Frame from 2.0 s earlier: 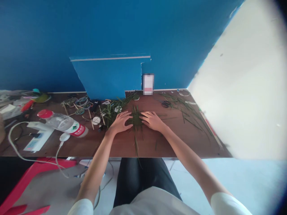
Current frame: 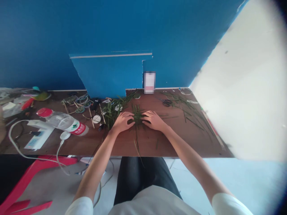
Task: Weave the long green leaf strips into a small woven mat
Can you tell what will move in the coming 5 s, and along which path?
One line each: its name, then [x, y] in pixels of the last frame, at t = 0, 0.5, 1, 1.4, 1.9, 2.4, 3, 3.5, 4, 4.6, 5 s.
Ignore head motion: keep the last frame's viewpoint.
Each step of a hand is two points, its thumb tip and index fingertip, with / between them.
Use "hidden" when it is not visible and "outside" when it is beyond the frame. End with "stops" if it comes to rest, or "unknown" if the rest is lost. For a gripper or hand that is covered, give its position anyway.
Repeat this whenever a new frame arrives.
left hand: [134, 122]/[134, 121] [135, 123]/[138, 120] [136, 124]/[138, 121] [136, 124]/[138, 122] [136, 124]/[138, 122] [136, 124]/[138, 121] [137, 124]/[138, 120] [136, 122]/[136, 117] [136, 122]/[137, 115] [136, 123]/[136, 120] [136, 123]/[137, 120]

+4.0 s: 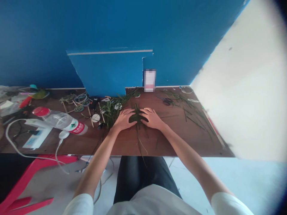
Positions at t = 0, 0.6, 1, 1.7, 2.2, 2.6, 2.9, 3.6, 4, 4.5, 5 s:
left hand: [136, 121]/[137, 114] [135, 122]/[136, 119] [136, 122]/[137, 119] [138, 122]/[136, 118] [138, 121]/[137, 115] [136, 121]/[137, 116] [136, 121]/[138, 117] [135, 121]/[136, 115] [135, 122]/[136, 116] [133, 125]/[134, 120] [134, 123]/[134, 122]
right hand: [141, 120]/[138, 115] [143, 120]/[140, 120] [143, 120]/[140, 120] [143, 119]/[140, 110] [143, 120]/[140, 111] [143, 120]/[140, 111] [143, 120]/[140, 111] [144, 118]/[140, 110] [145, 119]/[140, 111] [146, 122]/[143, 116] [146, 120]/[145, 120]

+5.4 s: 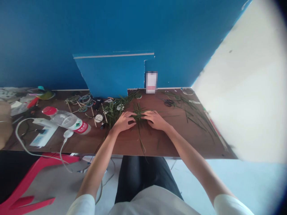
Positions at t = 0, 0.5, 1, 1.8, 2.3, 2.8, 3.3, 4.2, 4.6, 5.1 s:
left hand: [136, 123]/[135, 123] [136, 123]/[134, 123] [135, 122]/[134, 122] [135, 121]/[136, 121] [134, 119]/[135, 119] [135, 118]/[136, 118] [135, 121]/[135, 121] [134, 119]/[135, 118] [134, 118]/[136, 117] [136, 117]/[139, 117]

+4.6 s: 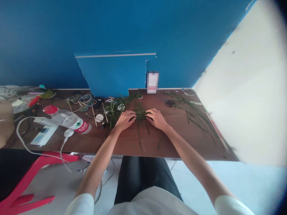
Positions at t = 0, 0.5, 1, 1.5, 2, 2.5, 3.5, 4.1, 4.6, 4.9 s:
partly woven green leaf mat: [140, 115] [141, 114] [141, 114] [141, 114] [144, 113] stops
left hand: [135, 118]/[137, 117] [137, 118]/[140, 117] [136, 117]/[138, 115] [136, 117]/[138, 116] [139, 115]/[141, 113] [141, 115]/[143, 113] [140, 112]/[142, 111] stops
right hand: [147, 117]/[145, 116] [147, 117]/[145, 116] [147, 117]/[145, 114] [147, 117]/[146, 115] [149, 115]/[148, 114] [150, 114]/[149, 113] [152, 113]/[150, 111] [152, 113]/[150, 112] [152, 113]/[150, 108] [152, 113]/[150, 110]

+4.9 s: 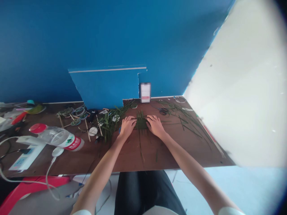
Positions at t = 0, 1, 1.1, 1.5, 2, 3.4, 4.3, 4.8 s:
left hand: [135, 122]/[137, 121] [135, 122]/[139, 120] [135, 122]/[139, 120] [135, 122]/[139, 119] [136, 122]/[140, 120] [134, 124]/[142, 119] [136, 123]/[141, 121] [139, 128]/[139, 120]

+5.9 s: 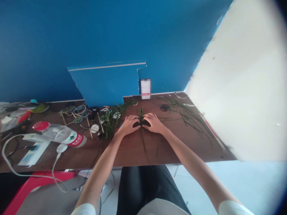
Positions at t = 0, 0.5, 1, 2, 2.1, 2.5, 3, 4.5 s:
long green leaf strip: hidden hidden hidden hidden hidden hidden [173, 104] [156, 107]
left hand: [140, 126]/[139, 124] [141, 126]/[141, 125] [142, 126]/[142, 124] [142, 125]/[145, 121] [142, 125]/[144, 121] [145, 125]/[148, 119] [145, 126]/[149, 121] [141, 124]/[140, 117]
right hand: [143, 125]/[143, 121] [142, 127]/[142, 120] [143, 124]/[143, 120] [152, 119]/[146, 118] [154, 119]/[148, 117] [154, 117]/[149, 116] [174, 105]/[171, 102] [161, 111]/[157, 110]

